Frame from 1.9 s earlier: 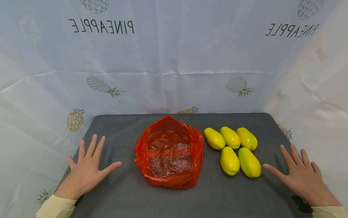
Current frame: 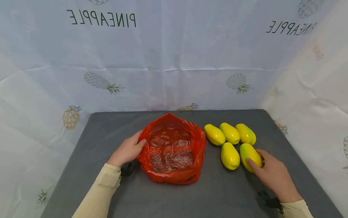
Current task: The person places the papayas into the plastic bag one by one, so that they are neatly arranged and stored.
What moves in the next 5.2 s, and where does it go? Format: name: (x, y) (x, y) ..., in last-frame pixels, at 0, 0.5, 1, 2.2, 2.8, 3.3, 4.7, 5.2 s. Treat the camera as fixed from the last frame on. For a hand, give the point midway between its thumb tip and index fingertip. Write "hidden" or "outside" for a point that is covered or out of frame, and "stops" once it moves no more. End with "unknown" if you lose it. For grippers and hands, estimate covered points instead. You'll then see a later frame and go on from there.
yellow papaya: (250, 157) (233, 137) (182, 131) (162, 135) stops
right hand: (255, 155) (236, 136) (183, 130) (161, 135) (161, 136) (161, 136) (229, 153) (230, 154)

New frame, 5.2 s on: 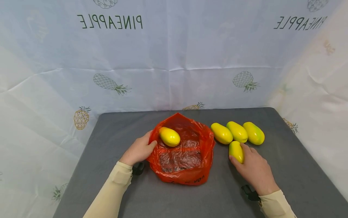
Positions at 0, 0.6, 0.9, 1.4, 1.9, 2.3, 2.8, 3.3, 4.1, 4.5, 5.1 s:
yellow papaya: (237, 153) (237, 149) (231, 138) (202, 127) (185, 129) (182, 130) stops
right hand: (237, 152) (238, 149) (231, 139) (203, 127) (184, 129) (182, 129) (183, 129) stops

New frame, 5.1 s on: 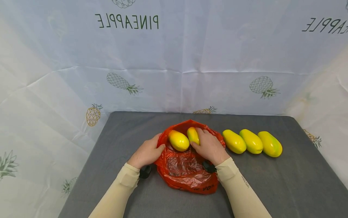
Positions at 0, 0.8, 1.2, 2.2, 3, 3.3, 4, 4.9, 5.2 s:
yellow papaya: (270, 144) (270, 144) (270, 144) (272, 144) (272, 144) (276, 144) (282, 142) (251, 136) (224, 135)
right hand: (193, 137) (215, 139) (256, 136) (274, 139) (275, 140) (279, 140) (285, 138) (252, 132) (224, 132)

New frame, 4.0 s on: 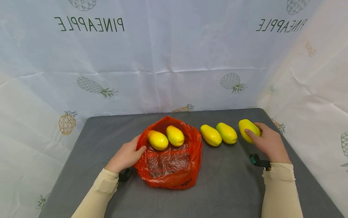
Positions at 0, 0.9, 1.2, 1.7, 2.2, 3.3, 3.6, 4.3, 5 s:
yellow papaya: (249, 131) (220, 128) (195, 129) (166, 144) (154, 155) (152, 162) (153, 160) (152, 159) (155, 161)
right hand: (253, 127) (222, 124) (197, 127) (165, 143) (155, 155) (150, 163) (152, 161) (150, 161) (159, 156)

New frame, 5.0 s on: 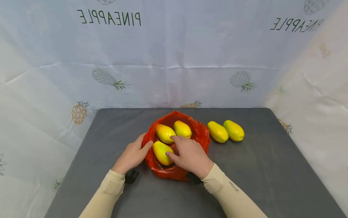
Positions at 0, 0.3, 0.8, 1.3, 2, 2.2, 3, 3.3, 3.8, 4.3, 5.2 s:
yellow papaya: (234, 130) (234, 130) (234, 130) (233, 128) (238, 126) (235, 123) (204, 127) (194, 135) (184, 145) (182, 151) (181, 157)
left hand: (149, 138) (146, 143) (146, 144) (145, 144) (146, 145) stops
right hand: (168, 148) (195, 137) (237, 127) (235, 128) (240, 126) (238, 124) (207, 129) (196, 138) (186, 146) (183, 153) (182, 160)

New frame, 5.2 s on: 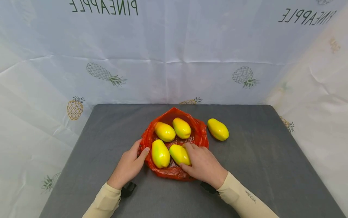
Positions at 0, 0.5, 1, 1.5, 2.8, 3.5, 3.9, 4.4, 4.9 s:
yellow papaya: (218, 130) (218, 130) (218, 130) (218, 129) (221, 124) (204, 122) (192, 130) (189, 135) (188, 139)
right hand: (181, 159) (184, 151) (213, 122) (218, 125) (221, 123) (204, 123) (191, 130) (187, 135) (187, 139)

